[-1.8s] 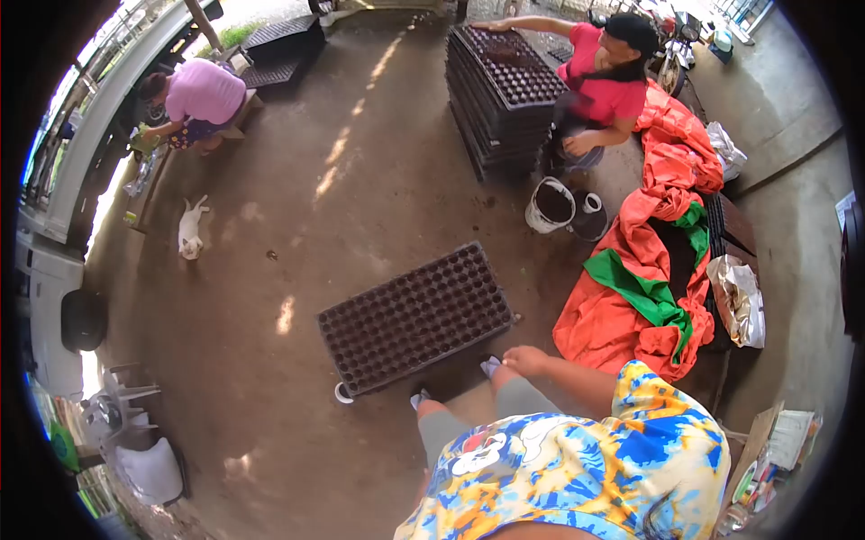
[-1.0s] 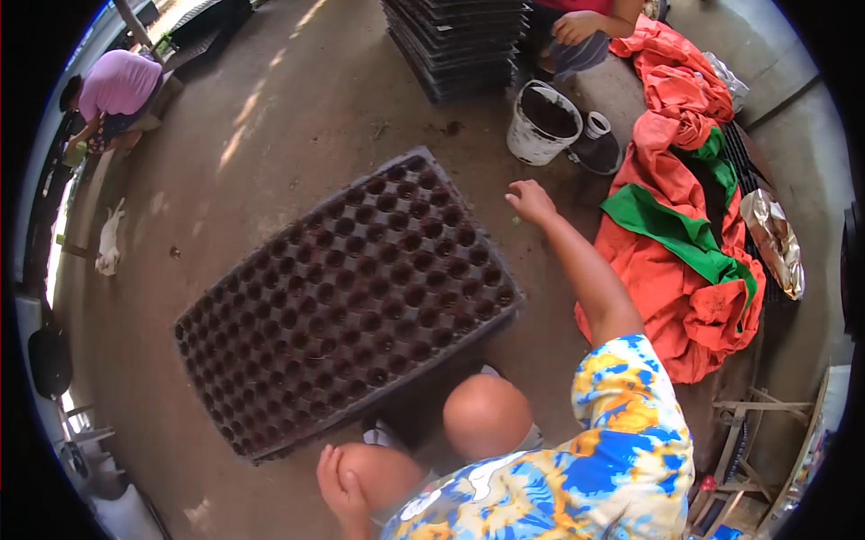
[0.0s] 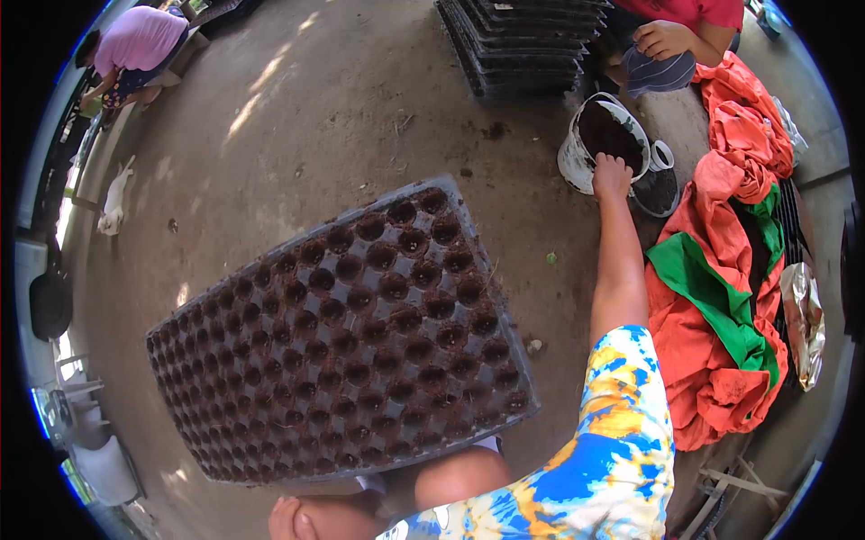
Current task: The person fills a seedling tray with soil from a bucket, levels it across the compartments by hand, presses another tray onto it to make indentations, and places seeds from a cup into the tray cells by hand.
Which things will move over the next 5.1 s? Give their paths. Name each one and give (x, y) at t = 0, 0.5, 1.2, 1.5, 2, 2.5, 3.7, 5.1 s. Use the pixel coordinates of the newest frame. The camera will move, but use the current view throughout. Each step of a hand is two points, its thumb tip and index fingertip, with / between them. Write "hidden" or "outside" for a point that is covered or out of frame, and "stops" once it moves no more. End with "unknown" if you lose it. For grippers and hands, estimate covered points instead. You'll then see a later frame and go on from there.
white bucket of soil: (603, 143) (562, 218) stops
left hand: (302, 516)/(295, 502) (311, 512)/(298, 497) (308, 514)/(298, 499) (307, 520)/(294, 504) (306, 529)/(290, 513) (303, 531)/(288, 513) (307, 529)/(291, 514) (417, 538)/(415, 516)
right hand: (601, 168)/(600, 164) (550, 206)/(564, 174) (549, 198)/(559, 187) (588, 183)/(582, 182) (333, 290)/(313, 220) (554, 179)/(563, 176) (559, 198)/(560, 200) (301, 422)/(266, 400)

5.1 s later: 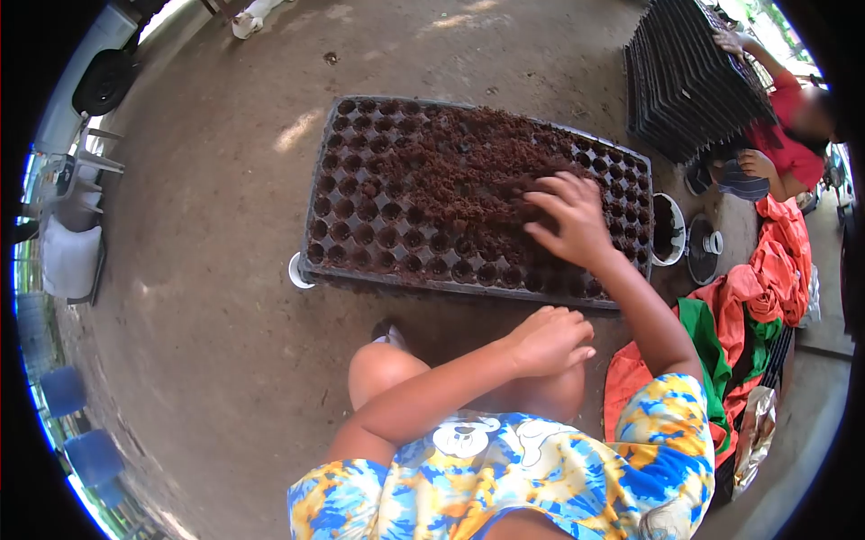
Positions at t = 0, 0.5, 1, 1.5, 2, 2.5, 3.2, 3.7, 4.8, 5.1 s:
left hand: (586, 354)/(583, 338) (585, 272)/(591, 250) (527, 227)/(527, 198) (530, 229)/(530, 201) (514, 229)/(519, 200) (478, 222)/(491, 191) (425, 212)/(445, 174) (468, 233)/(484, 195) (336, 208)/(372, 167) (346, 199)/(380, 159)
right hand: (535, 229)/(534, 196) (415, 269)/(394, 225) (305, 238)/(295, 222) (329, 316)/(302, 270) (310, 197)/(305, 148) (279, 163)/(303, 117) (367, 130)/(402, 90) (487, 126)/(513, 103) (484, 112)/(532, 94) (450, 120)/(490, 92)

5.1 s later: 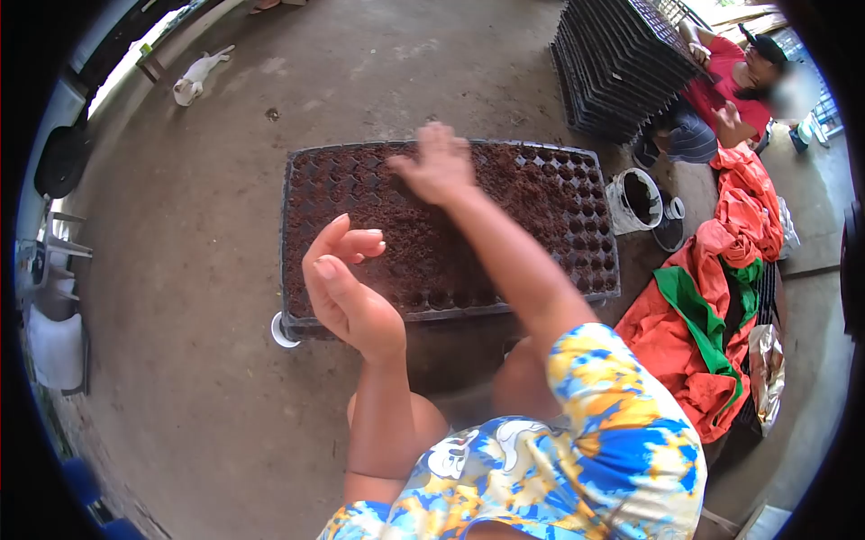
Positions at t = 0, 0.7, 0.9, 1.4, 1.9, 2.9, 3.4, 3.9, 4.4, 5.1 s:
left hand: (317, 262)/(339, 217) (216, 302)/(237, 241) (218, 302)/(242, 237) (232, 294)/(254, 230) (235, 300)/(256, 230) (247, 299)/(267, 227) (286, 266)/(308, 205) (316, 243)/(337, 192) (317, 242)/(338, 192) (302, 253)/(325, 198)
right hand: (395, 160)/(428, 124) (433, 228)/(454, 177) (538, 189)/(544, 171) (349, 319)/(349, 306) (330, 347)/(308, 297) (463, 214)/(501, 169) (515, 238)/(530, 204) (472, 296)/(477, 280) (492, 295)/(495, 269) (501, 258)/(522, 205)

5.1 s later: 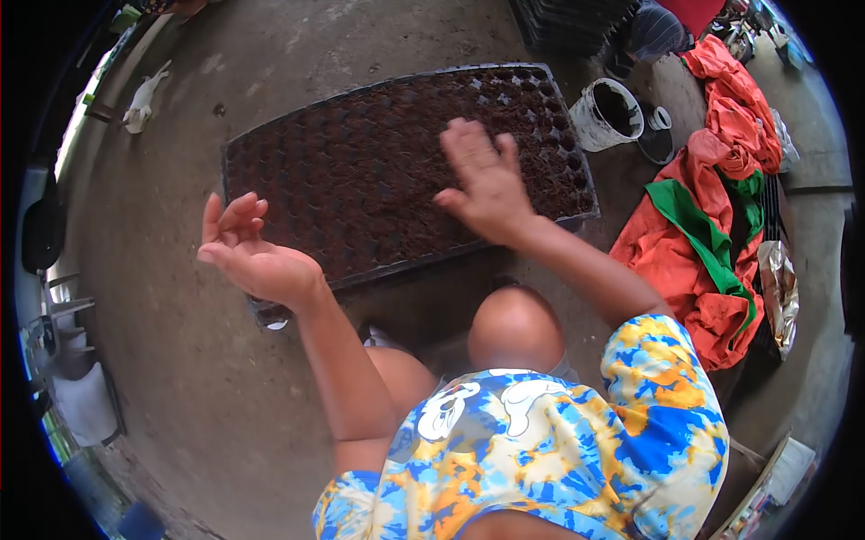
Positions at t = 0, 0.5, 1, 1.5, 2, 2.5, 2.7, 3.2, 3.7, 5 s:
left hand: (194, 258)/(216, 195) (194, 260)/(214, 198) (202, 246)/(222, 190) (208, 237)/(228, 184) (200, 245)/(224, 188) (207, 238)/(231, 183) (206, 239)/(230, 184) unknown
right hand: (435, 198)/(449, 135) (451, 223)/(462, 159) (402, 196)/(423, 134) (394, 273)/(380, 205) (523, 205)/(517, 198) (487, 227)/(489, 225) (488, 224)/(490, 219) (503, 224)/(498, 221) (519, 229)/(502, 223) (426, 170)/(443, 112)

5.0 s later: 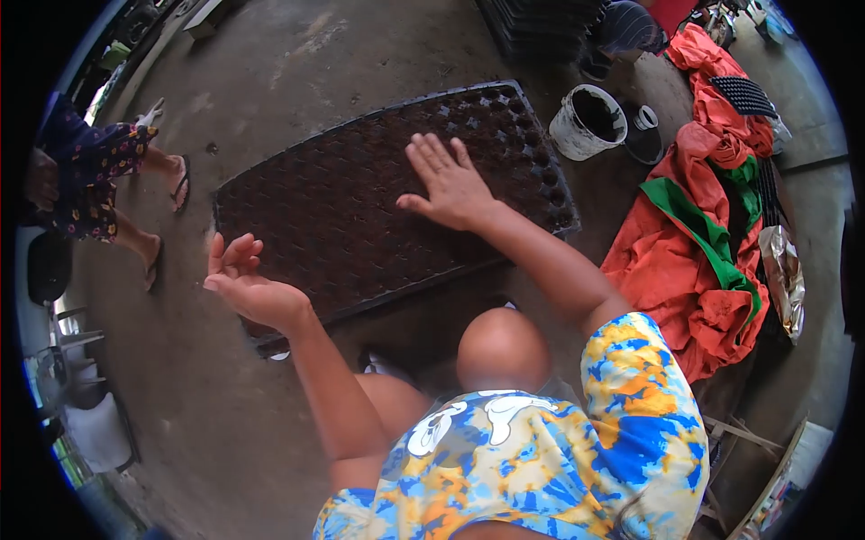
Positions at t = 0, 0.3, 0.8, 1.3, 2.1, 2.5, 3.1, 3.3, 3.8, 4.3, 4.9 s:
left hand: (201, 283)/(218, 233) (204, 287)/(219, 236) (203, 286)/(219, 233) (211, 278)/(228, 228) (214, 270)/(234, 222) (213, 269)/(232, 221) (205, 282)/(226, 230) (191, 299)/(210, 241) (196, 293)/(216, 238) (194, 297)/(212, 241) (238, 246)/(248, 209)
right hand: (398, 205)/(411, 146) (387, 183)/(408, 129) (470, 216)/(494, 160) (510, 237)/(556, 185) (500, 148)/(550, 122) (491, 81)/(509, 61) (395, 113)/(415, 72) (487, 77)/(520, 64) (274, 227)/(271, 171) (431, 241)/(439, 179) (579, 140)/(596, 122)

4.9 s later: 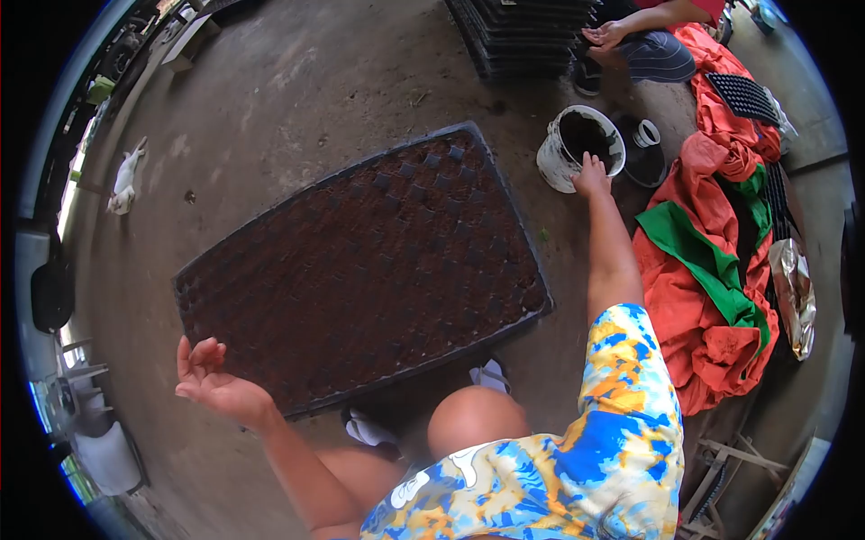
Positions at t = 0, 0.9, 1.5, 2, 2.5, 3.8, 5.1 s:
left hand: (175, 389)/(183, 336) (183, 386)/(191, 332) (165, 417)/(172, 361) (162, 419)/(171, 362) (163, 417)/(175, 356) (158, 426)/(167, 364) (194, 498)/(183, 409)
right hand: (569, 175)/(588, 151) (559, 125)/(549, 131) (451, 227)/(523, 172) (433, 105)/(457, 92) (267, 284)/(265, 221) (382, 186)/(407, 138) (205, 404)/(182, 381)

